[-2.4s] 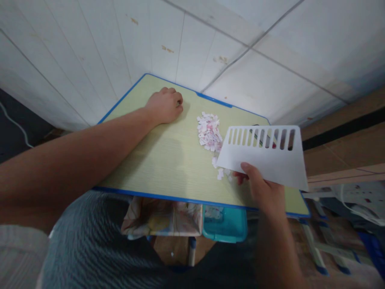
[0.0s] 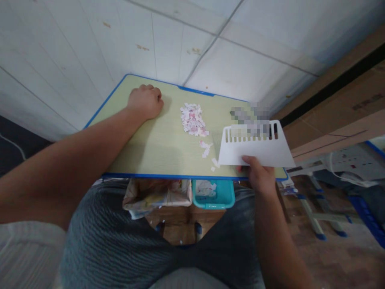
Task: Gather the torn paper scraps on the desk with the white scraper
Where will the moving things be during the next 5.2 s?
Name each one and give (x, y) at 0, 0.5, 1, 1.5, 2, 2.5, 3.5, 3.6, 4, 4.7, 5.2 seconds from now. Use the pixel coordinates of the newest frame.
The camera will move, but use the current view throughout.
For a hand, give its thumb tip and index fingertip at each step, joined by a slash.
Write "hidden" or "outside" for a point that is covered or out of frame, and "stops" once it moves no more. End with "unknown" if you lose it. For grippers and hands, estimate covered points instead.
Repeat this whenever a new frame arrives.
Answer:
white slotted plastic scraper: (255, 146) (257, 145) (251, 148) (250, 148) (251, 150) (240, 148) (249, 140) (241, 145) (247, 144) (245, 140) (238, 143)
left hand: (159, 100)/(158, 99) (136, 120)/(134, 113) (135, 125)/(134, 119) stops
right hand: (241, 156)/(245, 163) (242, 153)/(241, 157) (240, 155)/(242, 157) (239, 157)/(240, 158) (239, 158)/(239, 160) (231, 154)/(233, 156) (235, 149)/(235, 151) (234, 150)/(236, 152) (237, 153)/(239, 154) (232, 148)/(235, 148) (227, 148)/(228, 151)

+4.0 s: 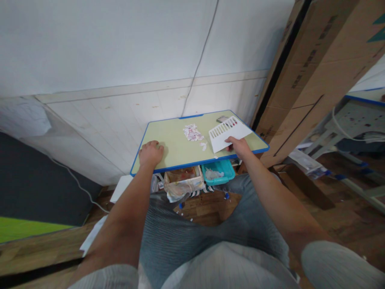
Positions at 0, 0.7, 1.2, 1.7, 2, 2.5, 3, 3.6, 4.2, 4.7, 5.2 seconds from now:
white slotted plastic scraper: (229, 133) (227, 132) (223, 135) (220, 138) (221, 138) (222, 133) (223, 131) (223, 134) (221, 135) (224, 130) (223, 134)
right hand: (225, 142)/(227, 142) (221, 140)/(223, 139) (218, 141)/(219, 142) (219, 143)/(221, 143) (218, 143)/(220, 143) (216, 141)/(218, 143) (216, 140)/(218, 143) (218, 141)/(220, 144) (219, 143)/(221, 144) (216, 138)/(219, 141) (218, 141)/(220, 143)

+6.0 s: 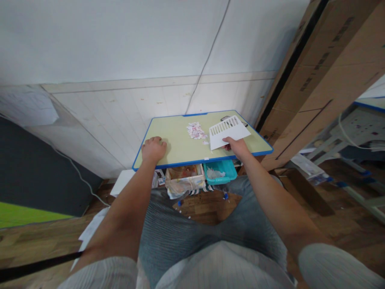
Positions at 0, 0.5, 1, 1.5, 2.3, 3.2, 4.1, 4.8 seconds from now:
white slotted plastic scraper: (229, 132) (228, 134) (227, 135) (227, 134) (221, 138) (225, 138) (231, 129) (227, 130)
right hand: (223, 140)/(225, 143) (223, 140)/(226, 142) (225, 141)/(227, 141) (224, 141)/(226, 143) (216, 146)/(221, 146) (222, 143)/(223, 142) (221, 135)/(225, 139) (222, 137)/(222, 136)

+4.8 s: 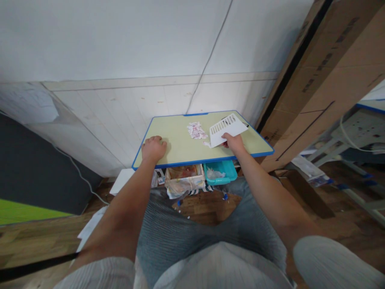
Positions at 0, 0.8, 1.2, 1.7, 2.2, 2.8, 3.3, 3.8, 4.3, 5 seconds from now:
white slotted plastic scraper: (227, 130) (228, 129) (228, 130) (226, 134) (226, 132) (222, 137) (229, 130) (226, 130) (227, 130) (212, 132)
right hand: (222, 136)/(223, 136) (222, 137)/(223, 139) (223, 138)/(225, 139) (223, 141)/(225, 140) (220, 140)/(222, 141) (218, 144)/(220, 144) (223, 137)/(226, 136) (218, 138)/(220, 142) (220, 139)/(222, 142) (217, 139)/(217, 137)

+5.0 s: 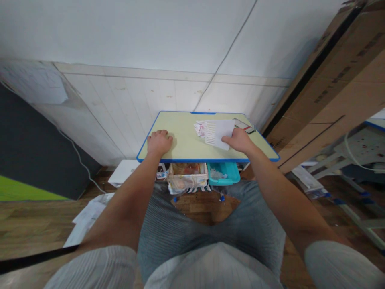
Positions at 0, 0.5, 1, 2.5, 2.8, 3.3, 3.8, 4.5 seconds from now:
white slotted plastic scraper: (219, 132) (205, 138) (193, 141) (233, 128) (233, 129) (233, 131) (233, 131) (228, 135)
right hand: (223, 140)/(223, 137) (210, 146)/(212, 146) (200, 148)/(203, 150) (224, 139)/(225, 141) (225, 140)/(227, 142) (227, 139)/(228, 142) (227, 139)/(228, 142) (226, 144)/(227, 144)

